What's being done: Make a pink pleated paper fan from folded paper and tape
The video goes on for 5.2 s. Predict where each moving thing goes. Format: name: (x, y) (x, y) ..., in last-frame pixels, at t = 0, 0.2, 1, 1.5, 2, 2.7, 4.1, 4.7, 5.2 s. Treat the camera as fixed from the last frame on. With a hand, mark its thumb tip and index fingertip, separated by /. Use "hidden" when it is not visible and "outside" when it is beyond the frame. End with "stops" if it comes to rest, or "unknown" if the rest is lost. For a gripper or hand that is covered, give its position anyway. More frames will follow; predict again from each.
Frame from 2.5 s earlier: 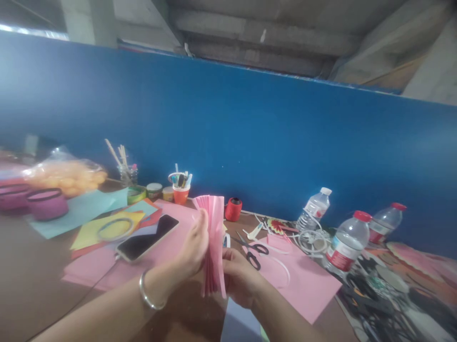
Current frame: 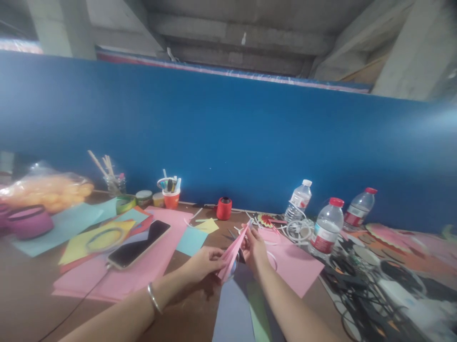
pink pleated paper: (233, 252) (233, 250) (230, 242) (229, 245) (231, 240) (229, 238) (222, 245) (221, 246) (225, 225)
left hand: (229, 261)/(230, 266) (225, 260)/(227, 267) (224, 248)/(229, 240) (222, 249)/(228, 247) (223, 255)/(224, 251) (217, 246)/(215, 238) (218, 241)/(216, 241) (220, 242)/(216, 242) (210, 234)/(208, 233)
right hand: (245, 228)/(241, 226) (244, 228)/(242, 225) (235, 236)/(230, 231) (232, 238)/(228, 236) (234, 237)/(232, 235) (239, 230)/(240, 232) (228, 246)/(222, 241) (228, 248)/(221, 242) (233, 239)/(236, 232)

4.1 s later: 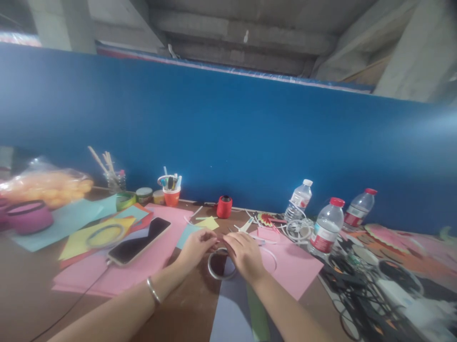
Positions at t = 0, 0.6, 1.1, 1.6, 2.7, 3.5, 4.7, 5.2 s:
pink pleated paper: (222, 243) (221, 243) (226, 223) (235, 236) (235, 234) (222, 246) stops
left hand: (219, 239)/(217, 239) (221, 239)/(216, 240) (211, 231)/(209, 231) (220, 239)/(217, 240) (221, 250)/(223, 246) (226, 242)/(227, 235) (223, 241)/(229, 238) (222, 241)/(228, 237)
right hand: (228, 244)/(223, 239) (228, 246)/(222, 240) (233, 237)/(237, 230) unknown

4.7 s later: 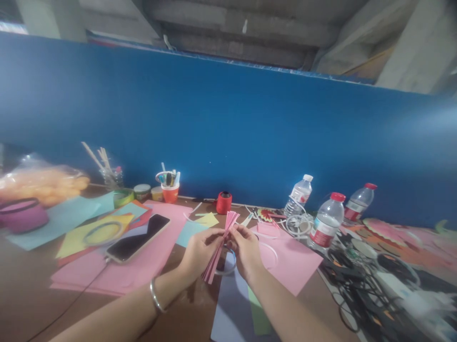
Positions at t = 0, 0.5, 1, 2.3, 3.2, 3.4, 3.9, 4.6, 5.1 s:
pink pleated paper: (221, 245) (222, 242) (222, 241) (220, 249) (221, 250) (220, 252) (222, 255) (223, 257) (223, 259)
left hand: (223, 238)/(229, 234) (222, 238)/(228, 234) (222, 238)/(227, 236) (221, 245)/(230, 236) (222, 245)/(231, 237) (222, 247)/(231, 236) stops

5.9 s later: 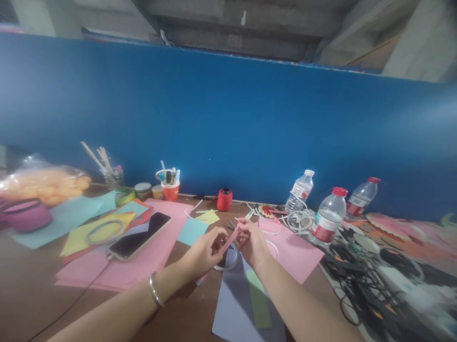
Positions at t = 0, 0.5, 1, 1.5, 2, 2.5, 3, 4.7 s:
pink pleated paper: (223, 249) (225, 246) (238, 242) (225, 253) (222, 257) (210, 241) (214, 239) (215, 233)
left hand: (223, 249)/(229, 241) (224, 246)/(231, 245) (228, 258)/(233, 241) (229, 244)/(229, 245) (226, 251)/(225, 244) (213, 233)/(211, 232) (215, 233)/(218, 234) (214, 236)/(215, 236)

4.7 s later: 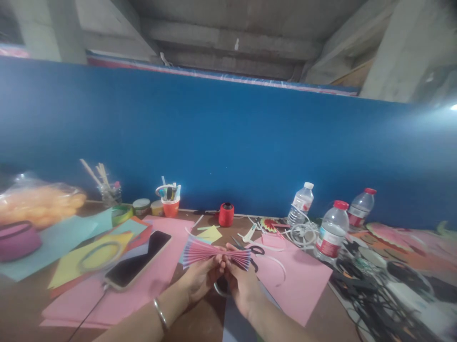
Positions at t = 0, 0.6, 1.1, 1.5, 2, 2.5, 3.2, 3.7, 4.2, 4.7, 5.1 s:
right hand: (227, 262)/(230, 248) (230, 262)/(233, 257) (232, 262)/(235, 246) (231, 263)/(234, 250) (233, 261)/(234, 257) (235, 260)/(234, 255) (235, 256)/(233, 247) (234, 256)/(229, 251) (230, 258)/(225, 259) stops

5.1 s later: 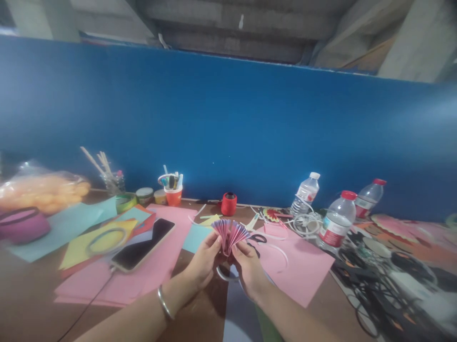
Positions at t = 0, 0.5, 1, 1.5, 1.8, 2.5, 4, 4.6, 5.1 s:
left hand: (224, 236)/(229, 237) (224, 236)/(228, 232) (230, 241)/(226, 225) (229, 243)/(224, 241) (232, 246)/(230, 240) (230, 247)/(229, 245) (222, 233)/(221, 232) (226, 238)/(224, 231) (221, 237)/(219, 233)
right hand: (231, 246)/(226, 244) (235, 243)/(231, 233) (236, 244)/(239, 228) (232, 251)/(235, 237) (235, 249)/(237, 242) (231, 254)/(233, 247) (231, 262)/(223, 252) (231, 261)/(223, 250) (233, 260)/(220, 245)

